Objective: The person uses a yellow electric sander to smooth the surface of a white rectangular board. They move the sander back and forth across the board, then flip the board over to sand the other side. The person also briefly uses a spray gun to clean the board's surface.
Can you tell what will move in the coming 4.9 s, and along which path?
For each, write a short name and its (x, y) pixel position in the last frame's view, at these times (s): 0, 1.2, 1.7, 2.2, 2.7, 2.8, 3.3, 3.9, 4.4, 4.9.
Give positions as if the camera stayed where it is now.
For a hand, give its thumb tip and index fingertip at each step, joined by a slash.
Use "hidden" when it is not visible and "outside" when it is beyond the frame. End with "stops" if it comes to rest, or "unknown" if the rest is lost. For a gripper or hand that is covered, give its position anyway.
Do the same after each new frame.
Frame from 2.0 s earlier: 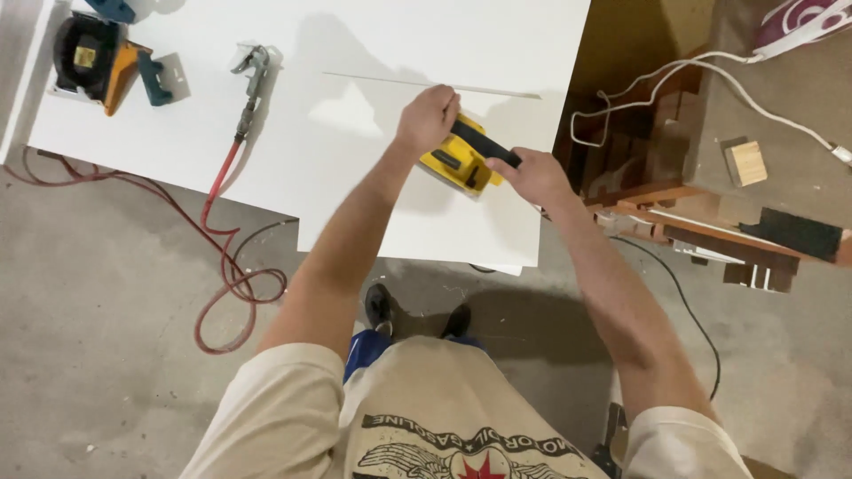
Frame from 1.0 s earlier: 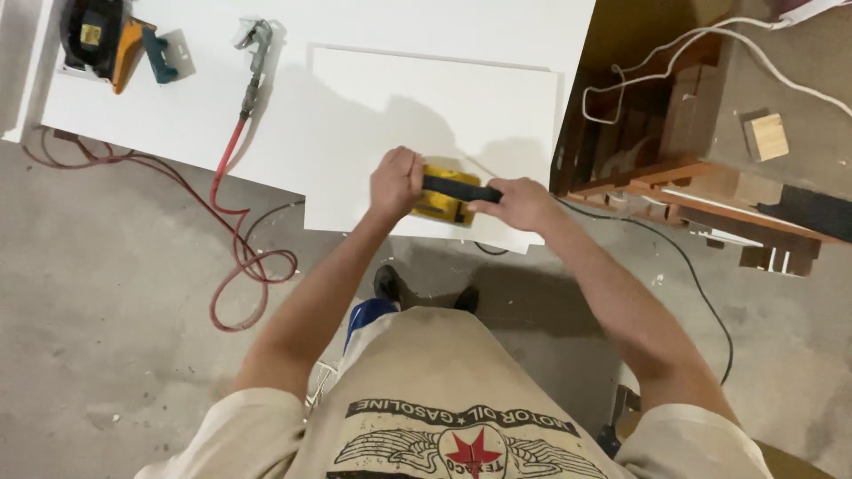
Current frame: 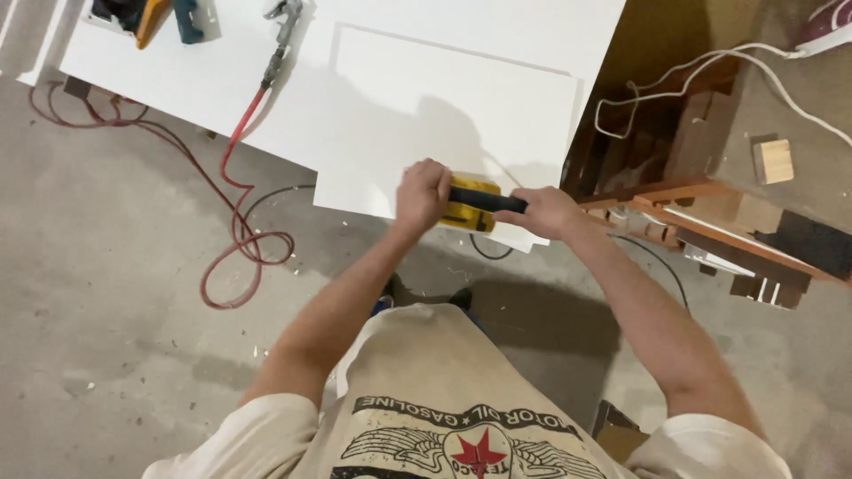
yellow electric sander: (470, 204) (467, 198) (547, 154) (478, 160) (527, 111) (532, 141) (611, 272) (588, 279) (647, 185) (608, 263)
white rectangular board: (447, 130) (447, 130) (447, 130) (447, 130) (436, 140) (435, 139) (466, 162) (461, 168) (460, 163) (461, 158)
left hand: (451, 175)/(443, 185) (439, 168)/(436, 176) (540, 106)/(528, 118) (453, 120)/(447, 130) (362, 135)/(324, 121) (368, 132)/(326, 118) (415, 135)/(373, 106) (415, 136)/(387, 111) (418, 137)/(390, 109) (413, 132)/(384, 107)
right hand: (490, 217)/(513, 215) (488, 213)/(504, 208) (554, 168)/(571, 128) (463, 174)/(456, 131) (523, 127)/(545, 90) (528, 161)/(555, 123) (616, 281)/(650, 274) (600, 295)/(623, 285) (661, 185)/(671, 184) (621, 272)/(640, 264)

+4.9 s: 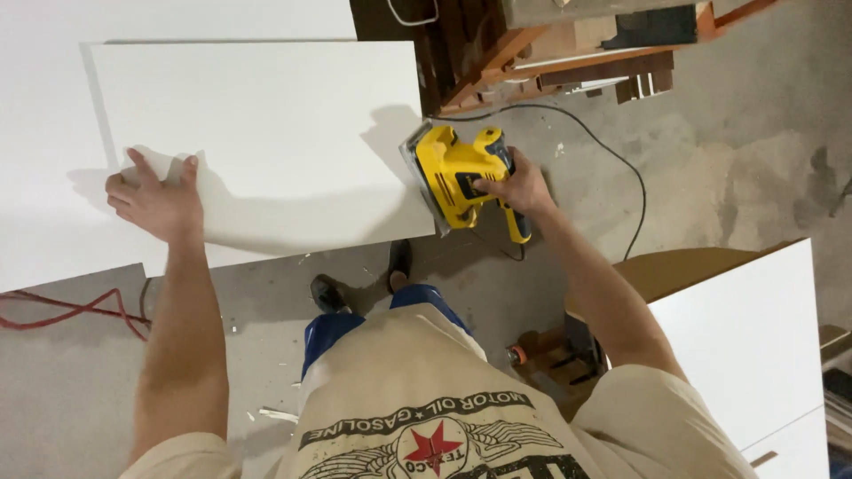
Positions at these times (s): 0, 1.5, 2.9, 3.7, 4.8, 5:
yellow electric sander: (462, 177) (454, 187) (510, 196) (503, 203) (447, 202) (435, 171)
white rectangular board: (272, 148) (270, 153) (269, 149) (248, 153) (274, 112) (280, 110)
left hand: (192, 156)/(130, 152) (192, 160)/(130, 153) (324, 230)/(306, 227) (228, 245)/(179, 263) (232, 139)/(183, 133) (235, 142)/(186, 135)
right hand: (475, 181)/(493, 158) (467, 190)/(490, 163) (509, 196)/(550, 185) (503, 208)/(543, 191) (452, 210)/(484, 174) (442, 179)/(477, 145)

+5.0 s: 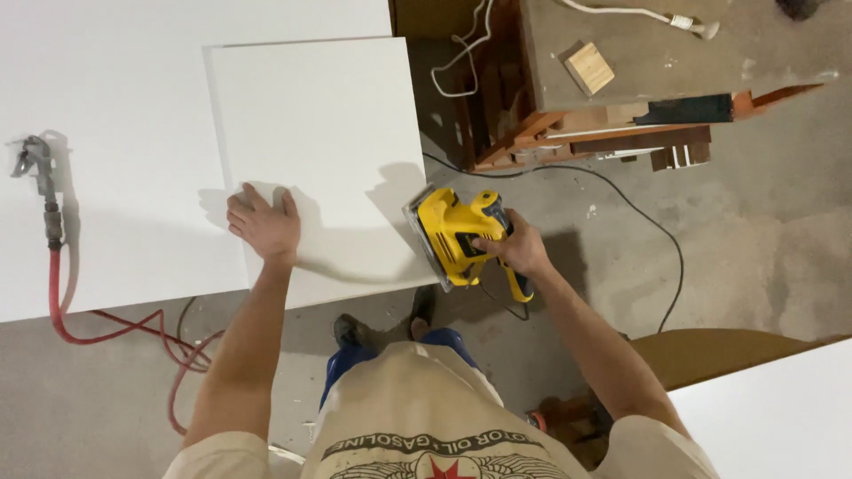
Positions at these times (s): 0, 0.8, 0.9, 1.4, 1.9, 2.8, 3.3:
yellow electric sander: (461, 236) (444, 94) (447, 127) (458, 253) (439, 81) (460, 254) (445, 70)
left hand: (286, 194)/(246, 186) (303, 192)/(254, 184) (302, 192)/(251, 187) (297, 193)/(249, 184) (303, 192)/(252, 185) (299, 195)/(249, 185) (306, 193)/(258, 186)
right hand: (466, 244)/(503, 213) (452, 85)/(464, 77) (457, 124)/(468, 113) (457, 255)/(501, 235) (440, 68)/(453, 64) (459, 251)/(499, 236) (451, 57)/(463, 55)

